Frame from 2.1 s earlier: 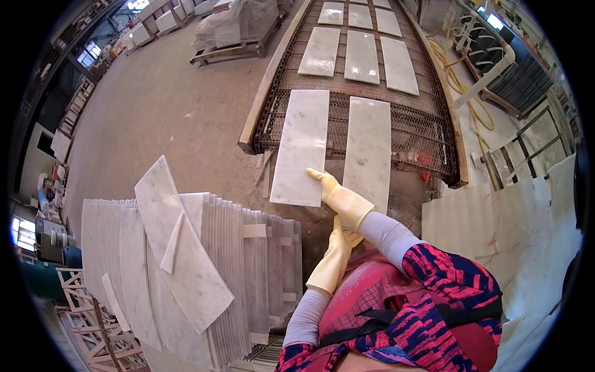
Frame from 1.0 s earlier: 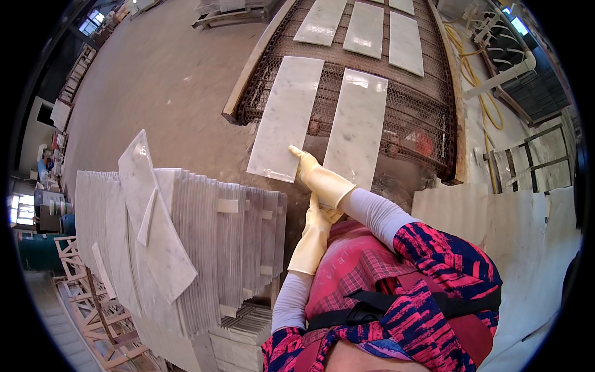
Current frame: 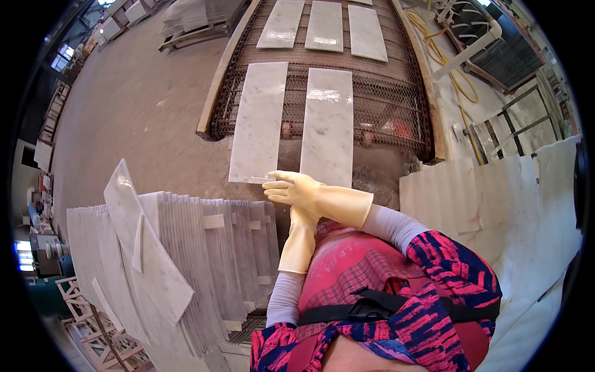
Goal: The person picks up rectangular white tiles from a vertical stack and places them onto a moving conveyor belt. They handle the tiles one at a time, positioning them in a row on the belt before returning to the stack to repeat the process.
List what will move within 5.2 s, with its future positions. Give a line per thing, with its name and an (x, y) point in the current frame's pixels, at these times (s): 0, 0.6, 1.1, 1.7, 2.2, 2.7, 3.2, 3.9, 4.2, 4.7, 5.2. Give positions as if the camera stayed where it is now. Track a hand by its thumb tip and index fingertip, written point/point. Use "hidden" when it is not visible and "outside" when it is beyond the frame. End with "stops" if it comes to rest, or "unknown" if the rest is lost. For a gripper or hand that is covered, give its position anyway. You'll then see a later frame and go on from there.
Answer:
white marble tile: hidden (310, 159) (314, 145) (327, 131) (321, 119) (321, 118) (325, 115) (322, 111) stops
white marble tile: (328, 128) (341, 136) (352, 138) (382, 138) (391, 131) (383, 128) (382, 124) (382, 120) (379, 120) (383, 121) (375, 125)
left hand: (313, 188)/(314, 186) (307, 194)/(311, 189) (323, 189)/(326, 184) (322, 187)/(313, 177) (314, 171)/(307, 163) (320, 179)/(303, 164) (295, 179)/(302, 173) (289, 213)/(300, 204) (287, 245)/(301, 239) (297, 264)/(309, 263) (305, 321)/(312, 316)
right hand: (280, 171)/(272, 176) (358, 163)/(357, 162) (365, 170)/(356, 172) (392, 170)/(381, 166) (401, 161)/(390, 158) (388, 161)/(381, 158) (386, 160)/(380, 158) (389, 156)/(379, 156) (401, 168)/(383, 170) (391, 166)/(378, 170) (366, 182)/(353, 182)

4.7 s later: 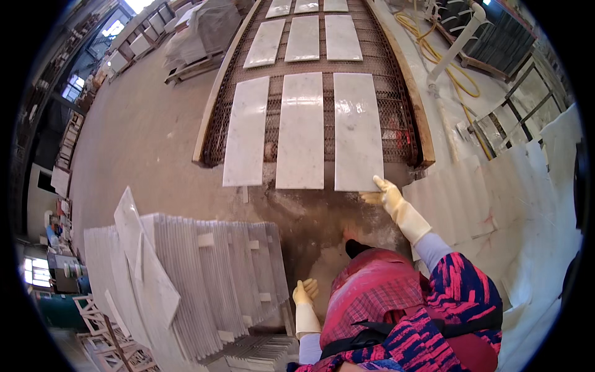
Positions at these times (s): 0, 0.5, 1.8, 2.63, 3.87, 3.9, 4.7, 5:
white marble tile: (358, 130) (356, 107) stops
left hand: (297, 281)/(310, 280) (309, 338)/(317, 333) (340, 351)/(344, 349) outside outside outside outside outside
right hand: (377, 175)/(366, 181) (355, 194)/(344, 197) (300, 276)/(303, 276) (276, 321)/(280, 318) (210, 357)/(218, 351) (212, 357)/(220, 351) (218, 367)/(226, 367) (218, 368)/(225, 368)

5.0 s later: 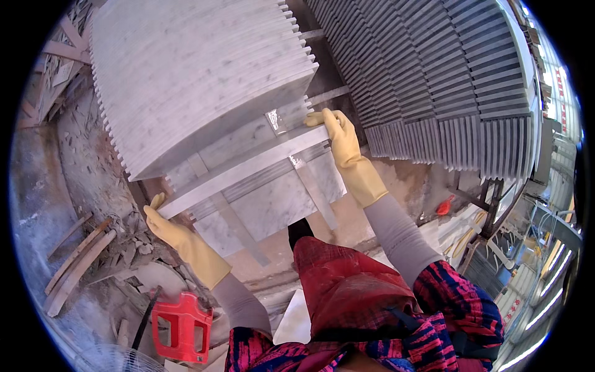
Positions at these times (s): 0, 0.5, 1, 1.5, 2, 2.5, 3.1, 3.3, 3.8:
bunch of white marble tiles: (244, 169) (238, 165) (299, 227) (369, 254) (416, 258) (436, 234) (439, 209) (432, 206) (451, 207)
left hand: (146, 206)/(155, 196) (143, 211)/(156, 196) (220, 218)/(214, 231) (320, 228)/(320, 236) (426, 233)/(414, 238) (438, 193)/(428, 201) (423, 172)/(416, 182) (422, 171)/(415, 181) (459, 181)/(445, 188)
right hand: (326, 110)/(315, 121) (322, 100)/(313, 114) (362, 160)/(362, 171) (422, 237)/(411, 240) unknown

